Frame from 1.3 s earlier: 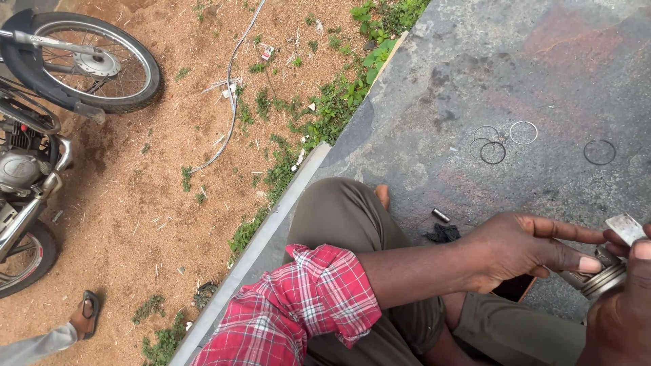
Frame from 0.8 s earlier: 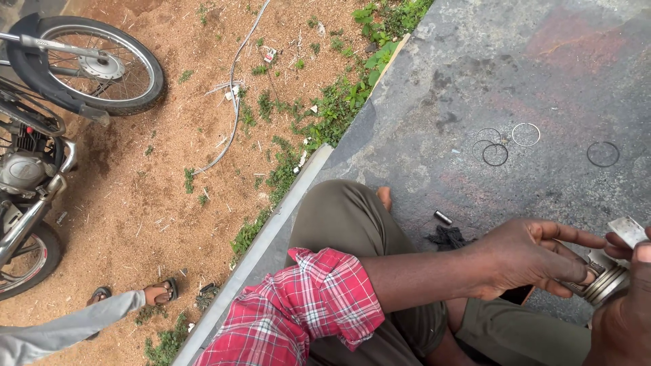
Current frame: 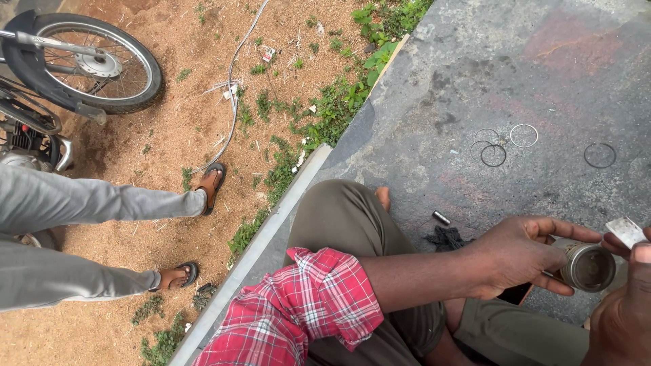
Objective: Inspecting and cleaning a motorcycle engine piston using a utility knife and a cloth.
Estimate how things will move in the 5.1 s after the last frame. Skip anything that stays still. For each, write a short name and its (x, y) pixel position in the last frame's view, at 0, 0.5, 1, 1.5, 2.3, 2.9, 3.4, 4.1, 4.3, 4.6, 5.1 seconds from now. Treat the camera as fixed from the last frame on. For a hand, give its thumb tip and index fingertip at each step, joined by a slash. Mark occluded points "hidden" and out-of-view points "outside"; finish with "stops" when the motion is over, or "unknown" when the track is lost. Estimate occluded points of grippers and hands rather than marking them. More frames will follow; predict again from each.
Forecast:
metal engine piston: (584, 266) (592, 270) (580, 220) (582, 215) (579, 210) (547, 201) (536, 233) (559, 239) (557, 238) (554, 241) (548, 233)
yellow utility knife: (629, 233) outside outside outside outside (611, 240) outside outside outside outside outside
left hand: (572, 259)/(592, 242) (581, 263)/(604, 245) (567, 232)/(582, 196) (572, 234)/(570, 177) (571, 237)/(571, 178) (522, 180)/(551, 172) (540, 194)/(561, 200) (572, 225)/(581, 221) (579, 234)/(578, 221) (581, 238)/(582, 224) (570, 222)/(572, 210)
right hand: (645, 256)/(633, 237) outside (642, 273)/outside (620, 266)/(642, 274) (644, 271)/outside (524, 241)/(528, 247) (596, 248)/(610, 236) (620, 266)/(625, 259) (622, 263)/(626, 259) (625, 266)/(630, 261) (626, 264)/(638, 261)

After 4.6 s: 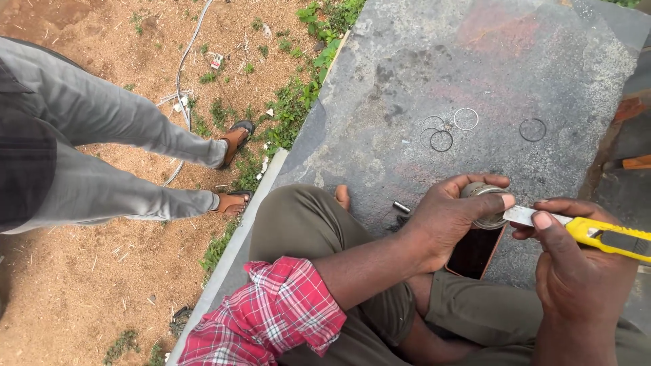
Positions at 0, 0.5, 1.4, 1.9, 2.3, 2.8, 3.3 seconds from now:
metal engine piston: (486, 204) (480, 199) (462, 171) (463, 174) (466, 181) (467, 205) hidden
yellow utility knife: (608, 238) (625, 240) (489, 219) (451, 213) (418, 152) (410, 167) (476, 209)
left hand: (506, 198)/(506, 185) (495, 186)/(496, 174) (454, 146)/(470, 136) (459, 148)/(473, 139) (465, 155)/(478, 148) (483, 162)/(492, 167) (480, 217)/(470, 192)
right hand: (544, 216)/(547, 211) (543, 215)/(552, 210) (428, 236)/(436, 232) (426, 231)/(444, 213) (448, 217)/(450, 207) (477, 203)/(474, 198) (523, 193)/(501, 199)

